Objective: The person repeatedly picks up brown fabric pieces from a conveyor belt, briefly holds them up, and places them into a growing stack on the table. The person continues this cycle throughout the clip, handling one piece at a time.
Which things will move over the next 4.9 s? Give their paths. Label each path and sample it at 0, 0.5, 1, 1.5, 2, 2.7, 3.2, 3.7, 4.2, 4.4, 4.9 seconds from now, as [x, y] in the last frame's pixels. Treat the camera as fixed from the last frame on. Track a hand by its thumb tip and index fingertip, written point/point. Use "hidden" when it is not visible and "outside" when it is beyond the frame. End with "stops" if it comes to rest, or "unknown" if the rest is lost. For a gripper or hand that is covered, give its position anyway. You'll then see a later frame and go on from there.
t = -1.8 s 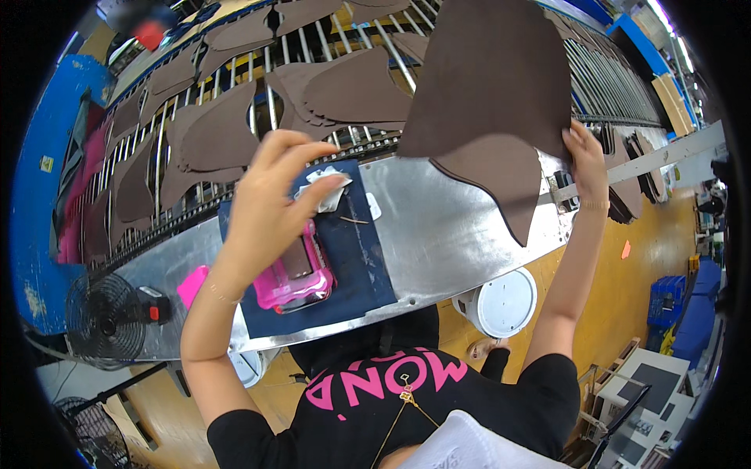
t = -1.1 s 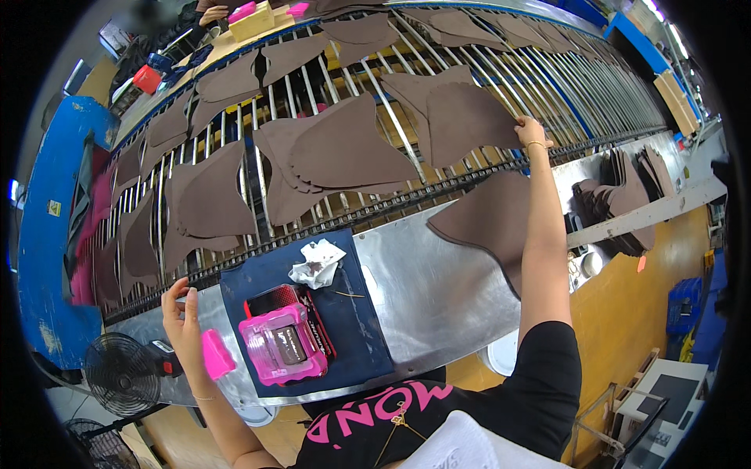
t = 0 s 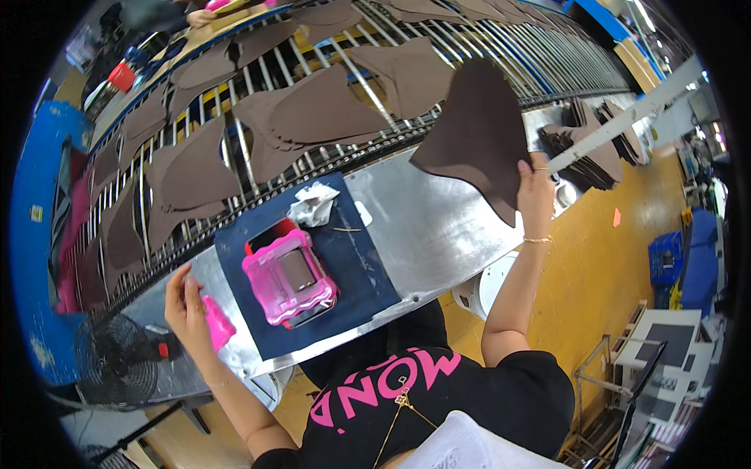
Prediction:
brown fabric piece: [476, 135] [244, 166] [199, 210] [348, 246] [480, 139] [381, 90] [422, 70] [402, 76] stops
left hand: [190, 279]/[186, 265] [160, 268]/[165, 257] [136, 332]/[134, 327] [239, 279]/[237, 275] [309, 141]/[309, 134] [354, 50]/[375, 17] [168, 205]/[147, 179] [163, 255]/[139, 237] [184, 291]/[167, 282] [191, 302]/[175, 293] [196, 307]/[186, 299]
right hand: [524, 163]/[528, 157] [342, 197]/[346, 171] [292, 259]/[286, 248] [414, 244]/[405, 235] [500, 189]/[505, 176] [397, 115]/[390, 116] [414, 83]/[412, 84] [499, 158]/[492, 165] [606, 202]/[591, 195] [608, 192]/[590, 189] [611, 181]/[600, 178]

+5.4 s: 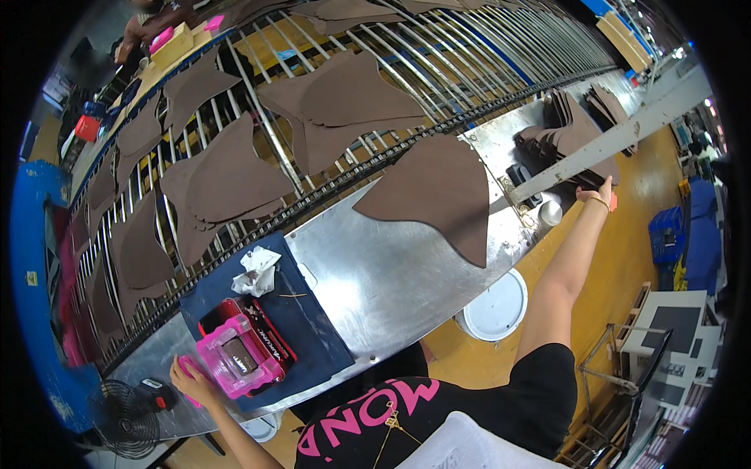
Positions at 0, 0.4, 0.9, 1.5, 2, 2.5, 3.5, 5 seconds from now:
stack of brown fabric pieces: [571, 144] [563, 145] [564, 147] [652, 281] [490, 363] [432, 209] [402, 244] [402, 244]
brown fabric piece: hidden hidden hidden hidden hidden hidden [452, 168] [115, 312]
left hand: [185, 364]/[175, 357] [186, 364]/[176, 356] [187, 368]/[178, 359] [186, 357]/[179, 349] [189, 354]/[183, 347] [191, 355]/[186, 350] [194, 357]/[188, 352] [147, 395]/[146, 388]
right hand: [612, 172]/[597, 178] [608, 160]/[596, 159] [603, 154]/[600, 159] [688, 284]/[682, 269] [609, 289]/[602, 272] [498, 165]/[495, 162] [489, 203]/[510, 203] [214, 337]/[204, 315]

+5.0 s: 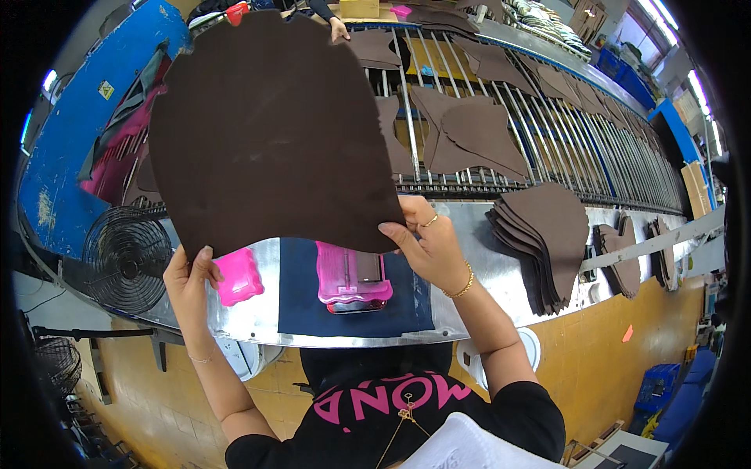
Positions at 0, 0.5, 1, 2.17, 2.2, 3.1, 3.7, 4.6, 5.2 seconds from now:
brown fabric piece: [272, 141] [271, 146] [279, 146] [288, 154] [288, 155] [264, 186] [265, 184] [304, 163] [309, 180]
left hand: [207, 247]/[209, 240] [220, 247]/[220, 247] [221, 246]/[224, 242] [227, 247]/[232, 240] [226, 247]/[231, 241] [219, 249]/[228, 242] [219, 247]/[229, 244] [194, 233]/[196, 229] [183, 249]/[183, 242]
right hand: [382, 225]/[386, 203] [385, 220]/[383, 195] [390, 220]/[389, 196] [399, 226]/[397, 202] [398, 227]/[397, 203] [382, 234]/[374, 209] [382, 233]/[374, 209] [379, 233]/[393, 219] [368, 254]/[368, 244]

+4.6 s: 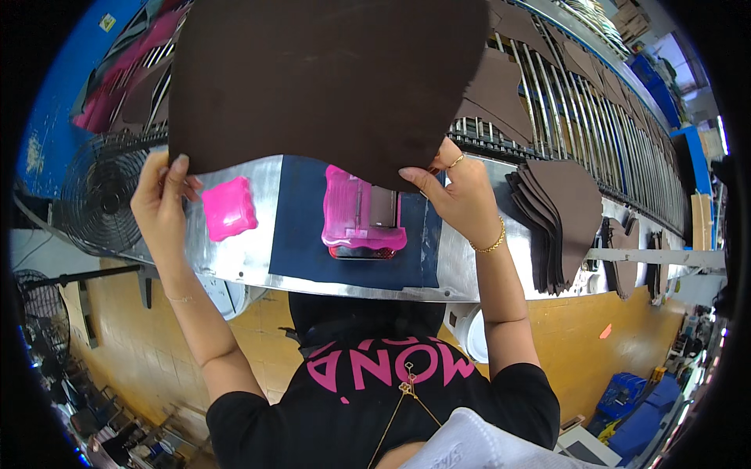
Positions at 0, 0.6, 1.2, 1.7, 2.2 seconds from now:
brown fabric piece: [326, 82] [328, 102] [499, 215] [587, 123] [557, 108]
left hand: [184, 158]/[187, 153] [169, 177]/[170, 169] [355, 190]/[361, 179] [353, 107]/[360, 79] [215, 168]/[205, 152]
right hand: [402, 173]/[419, 161] [384, 196]/[386, 184] [506, 243]/[507, 239] [588, 199]/[591, 185] [554, 126]/[554, 126]

